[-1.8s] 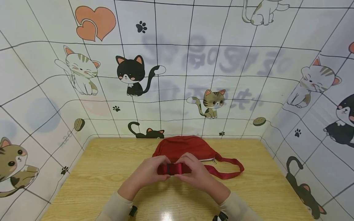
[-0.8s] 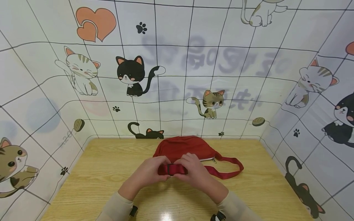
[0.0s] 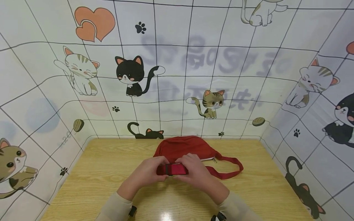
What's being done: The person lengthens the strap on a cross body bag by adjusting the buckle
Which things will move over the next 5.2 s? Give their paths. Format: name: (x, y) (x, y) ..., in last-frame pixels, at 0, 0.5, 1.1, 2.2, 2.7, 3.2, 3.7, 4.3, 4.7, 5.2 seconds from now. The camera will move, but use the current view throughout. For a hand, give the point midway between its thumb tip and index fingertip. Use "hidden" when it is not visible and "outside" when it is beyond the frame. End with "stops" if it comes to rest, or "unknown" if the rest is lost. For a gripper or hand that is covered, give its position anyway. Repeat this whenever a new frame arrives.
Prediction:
right hand: (177, 171) (173, 172) (179, 170) (195, 169) (196, 168) (198, 169) (212, 171) (210, 170) (189, 169) (183, 169)

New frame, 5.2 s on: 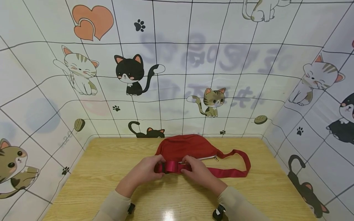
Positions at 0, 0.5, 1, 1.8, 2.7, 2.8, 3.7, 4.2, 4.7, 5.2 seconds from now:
left hand: (166, 170) (165, 170) (166, 170) (164, 170) (167, 169) (167, 169) (158, 171) (159, 169) (151, 166) (147, 167)
right hand: (184, 168) (191, 167) (208, 168) (218, 166) (184, 169) (178, 168) (170, 169) (171, 167) (178, 167) (178, 174)

